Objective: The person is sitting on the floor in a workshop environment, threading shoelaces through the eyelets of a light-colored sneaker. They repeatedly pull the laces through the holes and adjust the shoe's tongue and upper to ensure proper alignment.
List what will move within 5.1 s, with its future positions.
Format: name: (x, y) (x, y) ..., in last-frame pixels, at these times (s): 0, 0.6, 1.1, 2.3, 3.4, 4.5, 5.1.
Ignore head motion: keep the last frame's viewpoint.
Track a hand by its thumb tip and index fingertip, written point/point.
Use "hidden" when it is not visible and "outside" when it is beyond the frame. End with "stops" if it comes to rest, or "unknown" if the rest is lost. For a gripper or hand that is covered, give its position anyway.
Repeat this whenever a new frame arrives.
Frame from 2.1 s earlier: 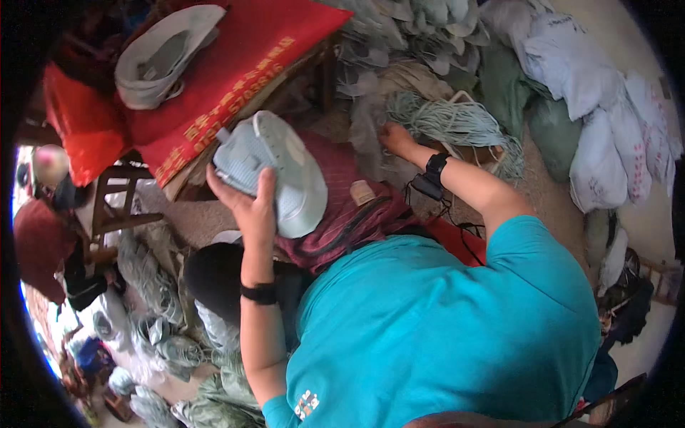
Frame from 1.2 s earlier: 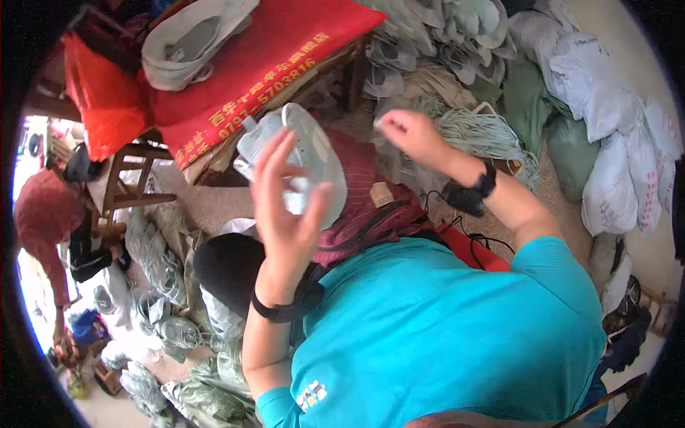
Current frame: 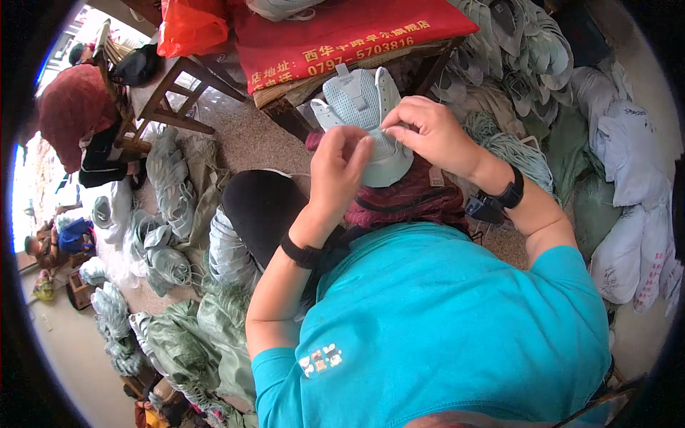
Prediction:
pale blue flat shoelace: (377, 131) (377, 130) (378, 133) (357, 135) (372, 128) (380, 125) (377, 127)
left hand: (370, 144)/(364, 140) (375, 151)/(366, 131) (377, 152)/(365, 130) (331, 144)/(331, 135) (319, 130)/(334, 131) (331, 136)/(334, 134) (355, 140)/(358, 149)
right hand: (393, 133)/(390, 127) (393, 132)/(396, 127) (385, 126)/(385, 127) (382, 129)/(381, 123) (483, 98)/(473, 98) (530, 121)/(523, 113) (463, 106)/(461, 95)

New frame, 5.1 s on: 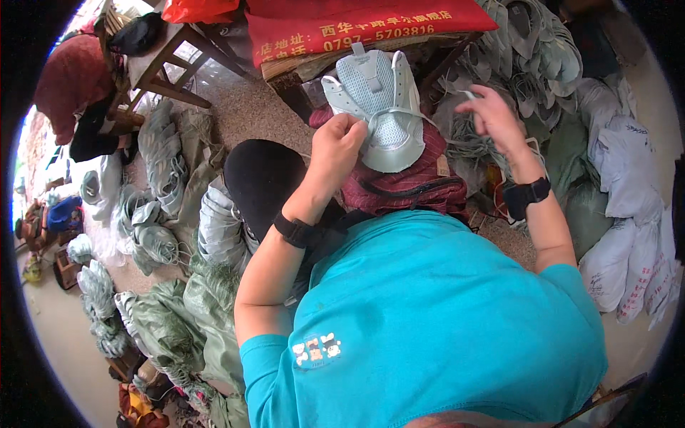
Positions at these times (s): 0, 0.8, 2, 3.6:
left hand: (362, 123)/(364, 132) (353, 132)/(352, 118) (361, 69)/(371, 72) (362, 83)/(370, 92)
right hand: (473, 100)/(470, 89) (409, 106)/(404, 112) (404, 98)/(407, 107) (393, 92)/(399, 88)

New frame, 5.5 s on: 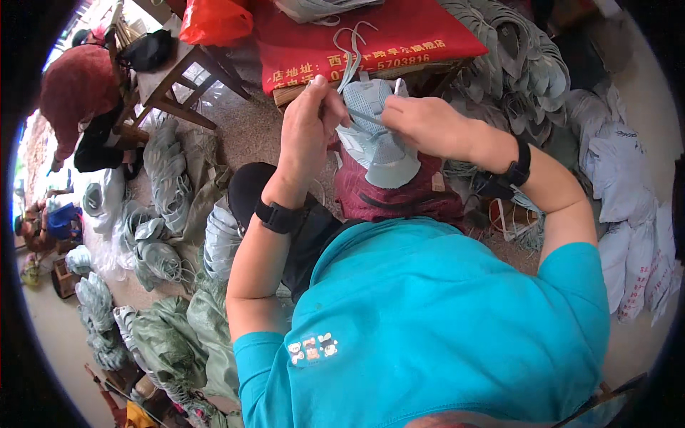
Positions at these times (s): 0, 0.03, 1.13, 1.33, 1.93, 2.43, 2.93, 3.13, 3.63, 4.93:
pale blue mesh sneaker upper: (378, 131) (378, 130) (374, 131) (377, 131) (377, 131) (377, 131) (377, 131) (376, 131) (377, 130) (382, 160)
pale blue flat shoelace: (349, 75) (349, 76) (350, 63) (335, 82) (376, 129) (383, 129) (378, 129) (379, 129) (378, 128) (340, 147)
left hand: (317, 79)/(333, 116) (317, 80)/(333, 116) (315, 70)/(347, 93) (260, 83)/(284, 82) (155, 211)/(156, 208) (335, 130)/(349, 134) (355, 140)/(361, 157) (356, 135)/(360, 149) (348, 140)/(348, 121) (373, 109)/(381, 112)
right hand: (404, 132)/(394, 121) (403, 131)/(395, 120) (354, 125)/(342, 115) (383, 71)/(372, 78) (545, 96)/(541, 93) (407, 121)/(406, 123) (404, 118)/(409, 116) (400, 122)/(404, 114) (411, 120)/(401, 107) (341, 120)/(349, 140)

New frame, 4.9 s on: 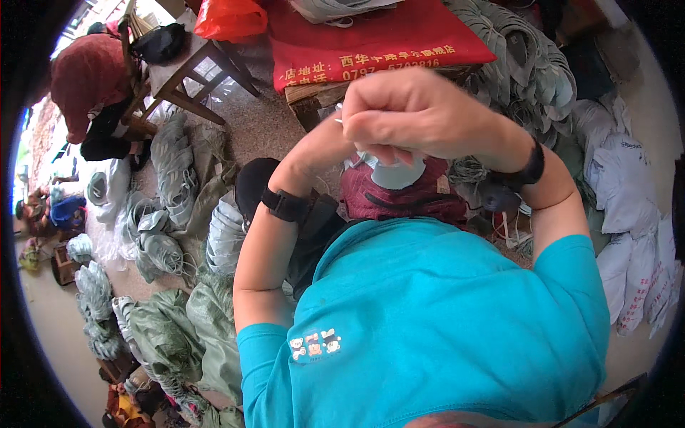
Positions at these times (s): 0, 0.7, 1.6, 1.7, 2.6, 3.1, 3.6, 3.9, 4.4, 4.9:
pale blue mesh sneaker upper: (390, 160) (387, 132) stops
pale blue flat shoelace: (351, 144) (390, 119) (387, 126) (388, 126) (386, 129) (387, 126) (387, 127) (369, 137) (381, 132) (382, 129)
left hand: (384, 109)/(392, 113) (183, 140)/(189, 134) (332, 120)/(342, 120) (342, 122)/(352, 123) (355, 131)/(356, 144) (348, 133)/(347, 120) (359, 117)/(358, 126) (339, 92)/(350, 118) (359, 125)/(354, 119) (371, 122)/(364, 112)
right hand: (354, 117)/(361, 137) (567, 26)/(560, 24) (413, 110)/(415, 114) (412, 112)/(415, 117) (405, 113)/(400, 99) (417, 115)/(414, 104) (391, 103)/(397, 105) (389, 138)/(393, 132) (395, 113)/(392, 106) (383, 112)/(376, 101)

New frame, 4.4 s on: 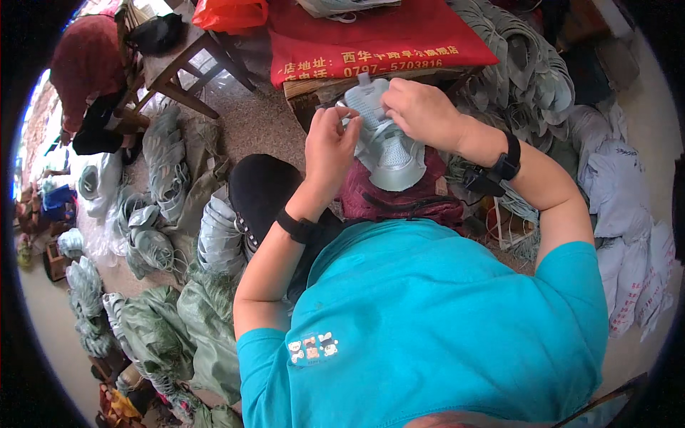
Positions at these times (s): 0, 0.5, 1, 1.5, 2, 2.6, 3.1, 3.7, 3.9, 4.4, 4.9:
pale blue flat shoelace: (380, 131) (381, 128) (361, 120) (393, 121) (356, 103) (398, 106) (397, 111) (392, 116) (376, 123) (374, 120) (382, 123)
left hand: (358, 123)/(352, 117) (370, 120)/(363, 110) (345, 122)/(348, 118) (374, 118)/(368, 115) (376, 115)/(371, 104) (376, 132)/(371, 123) (371, 137)/(364, 134) (354, 124)/(346, 114) (353, 117)/(347, 114) (171, 147)/(170, 146) (349, 120)/(344, 107)
right hand: (395, 112)/(392, 105) (383, 111)/(376, 100) (236, 87)/(232, 79) (290, 14)/(287, 7) (398, 119)/(401, 107) (464, 70)/(461, 63) (548, 60)/(553, 61) (466, 73)/(470, 65) (389, 130)/(396, 117) (410, 128)/(411, 126) (397, 109)/(400, 102)

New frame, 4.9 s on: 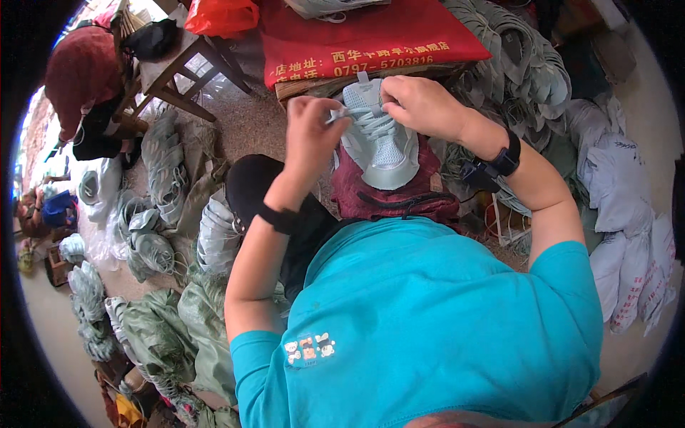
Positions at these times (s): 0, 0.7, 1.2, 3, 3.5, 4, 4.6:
pale blue flat shoelace: (374, 121) (374, 123) (374, 121) (388, 111) (386, 112) (380, 117) (378, 124)
left hand: (341, 119)/(335, 106) (350, 112)/(344, 101) (325, 142)/(335, 129) (363, 122)/(363, 116) (367, 121)/(359, 118) (329, 110)/(337, 116) (343, 128)/(348, 141)

